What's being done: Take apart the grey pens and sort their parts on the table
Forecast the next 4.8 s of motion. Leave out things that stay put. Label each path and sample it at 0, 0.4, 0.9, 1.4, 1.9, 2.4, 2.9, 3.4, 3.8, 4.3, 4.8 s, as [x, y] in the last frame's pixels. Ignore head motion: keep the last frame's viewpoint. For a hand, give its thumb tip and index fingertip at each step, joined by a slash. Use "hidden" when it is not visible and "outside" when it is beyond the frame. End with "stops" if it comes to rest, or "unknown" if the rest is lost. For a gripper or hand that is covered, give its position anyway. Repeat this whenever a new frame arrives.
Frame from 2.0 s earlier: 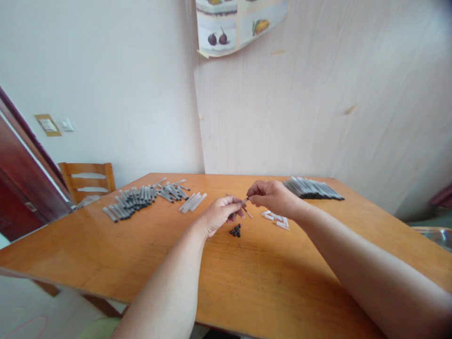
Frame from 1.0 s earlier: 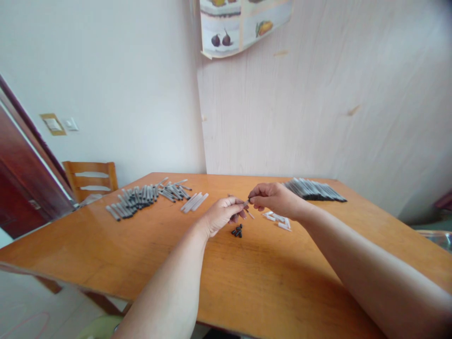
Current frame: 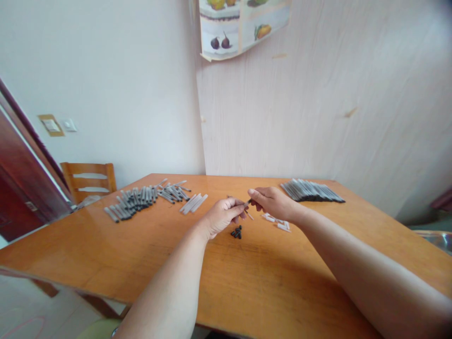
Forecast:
grey pen: [242, 207] [241, 208] [241, 207] [228, 195] [228, 196] [229, 194] [231, 192] [232, 192] [231, 189] [223, 190] [217, 197]
black pen tip: [249, 202] [240, 197] [229, 190] [219, 183] hidden hidden hidden hidden [217, 182] [206, 182] [207, 180]
left hand: [246, 207]/[248, 211] [249, 208]/[250, 212] [248, 206]/[249, 211] [229, 191]/[226, 191] [218, 187]/[215, 190] [215, 189]/[213, 186] [214, 187]/[213, 184] [214, 187]/[213, 184] [215, 186]/[218, 182] [216, 187]/[216, 185] [213, 186]/[214, 183]
right hand: [249, 194]/[255, 207] [248, 198]/[256, 208] [248, 197]/[255, 207] [237, 208]/[241, 208] [240, 208]/[241, 206] [239, 201]/[242, 201] [243, 195]/[245, 205] [245, 194]/[246, 208] [246, 191]/[245, 204] [253, 187]/[252, 196] [270, 208]/[269, 209]

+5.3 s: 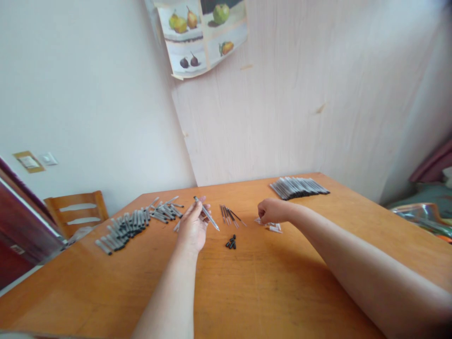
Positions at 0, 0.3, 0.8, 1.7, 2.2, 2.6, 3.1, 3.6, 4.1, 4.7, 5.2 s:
grey pen: [207, 214] [208, 213] [206, 209] [213, 209] [214, 208] [215, 208] [216, 209] [215, 208] [212, 209] [213, 209] [226, 209]
clear pen cap: [258, 221] [259, 221] [241, 222] [231, 215] [232, 212] [232, 212] [233, 212] [232, 213] [228, 213] [227, 217] hidden
left hand: [202, 203]/[203, 199] [202, 203]/[203, 199] [200, 203]/[199, 201] [205, 204]/[203, 205] [209, 204]/[207, 206] [209, 205]/[208, 207] [210, 205]/[208, 207] [210, 205]/[208, 206] [208, 206]/[206, 205] [211, 206]/[210, 204] [228, 213]/[229, 205]
right hand: [265, 223]/[264, 222] [264, 224]/[263, 223] [243, 221]/[243, 222] [232, 218]/[233, 220] [235, 213]/[234, 216] [235, 213]/[235, 218] [236, 213]/[235, 217] [234, 216]/[234, 217] [243, 212]/[240, 211] [243, 210]/[241, 209] [236, 207]/[236, 210]

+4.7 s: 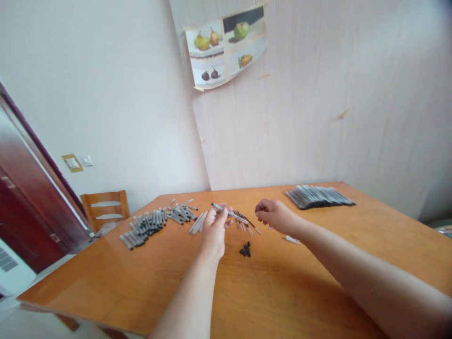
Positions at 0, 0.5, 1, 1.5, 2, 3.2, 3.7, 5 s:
grey pen: [229, 213] [243, 213] [235, 210] [246, 214] [254, 212] [296, 199] stops
left hand: [228, 210]/[226, 207] [244, 217]/[245, 210] [240, 214]/[239, 206] [245, 222]/[250, 215] [245, 221]/[242, 208] [236, 215]/[232, 210] [236, 215]/[233, 210] unknown
right hand: [259, 215]/[257, 215] [252, 212]/[252, 215] [259, 214]/[256, 214] [250, 213]/[256, 222] [263, 213]/[266, 218] [306, 202]/[308, 204] [306, 203]/[308, 206] [300, 198]/[304, 205]

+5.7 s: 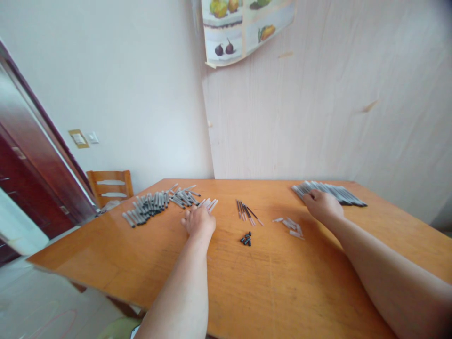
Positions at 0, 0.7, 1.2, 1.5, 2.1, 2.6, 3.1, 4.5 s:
clear grey pen barrel: [213, 206] [217, 204] [216, 200] [215, 197] [218, 199] [219, 199] [225, 203] [235, 214]
thin black ink refill: [254, 215] [254, 215] [254, 215] [254, 215] [255, 214] [254, 203] [256, 195] [248, 209]
right hand: [305, 195]/[307, 202] [302, 194]/[306, 202] [289, 196]/[291, 203] [268, 215]/[268, 216] [267, 221]/[269, 224] [267, 209]/[268, 211] [273, 188]/[275, 181] [260, 201]/[263, 195]

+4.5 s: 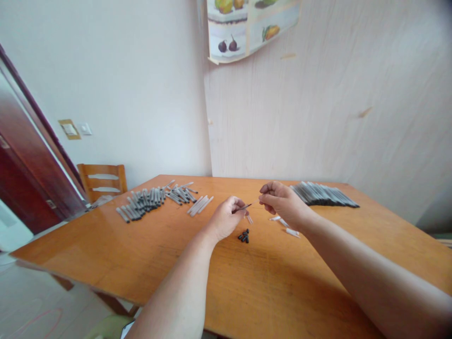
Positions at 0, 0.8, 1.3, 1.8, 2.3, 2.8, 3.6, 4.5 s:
black pen tip: hidden hidden hidden hidden hidden hidden [249, 232] [254, 198]
left hand: [248, 211]/[246, 207] [240, 201]/[242, 202] [245, 203]/[248, 204] [245, 204]/[249, 206] [245, 204]/[249, 206] [243, 202]/[245, 203] [243, 201]/[244, 202] [248, 208]/[250, 210]
right hand: [260, 198]/[262, 193] [261, 201]/[261, 201] [256, 205]/[247, 195] [254, 205]/[246, 200] [257, 204]/[249, 199] [268, 205]/[262, 204] [255, 233]/[252, 237] [256, 200]/[256, 201]

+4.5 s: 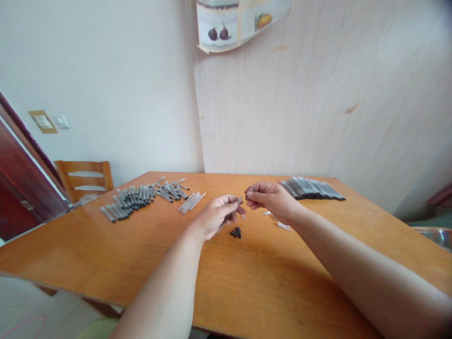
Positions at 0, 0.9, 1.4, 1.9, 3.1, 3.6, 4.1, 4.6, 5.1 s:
black pen tip: [246, 193] [244, 197] [243, 200] [247, 204] [249, 207] [249, 203] [248, 205] stops
left hand: [240, 203]/[242, 205] [242, 205]/[245, 208] [242, 205]/[245, 208] [244, 207]/[245, 211] [248, 211]/[250, 214] stops
right hand: [248, 195]/[248, 196] [246, 199]/[246, 200] [245, 200]/[245, 202] [248, 205]/[247, 206] [252, 208]/[255, 212] [250, 197]/[254, 206] [248, 200]/[253, 208] stops

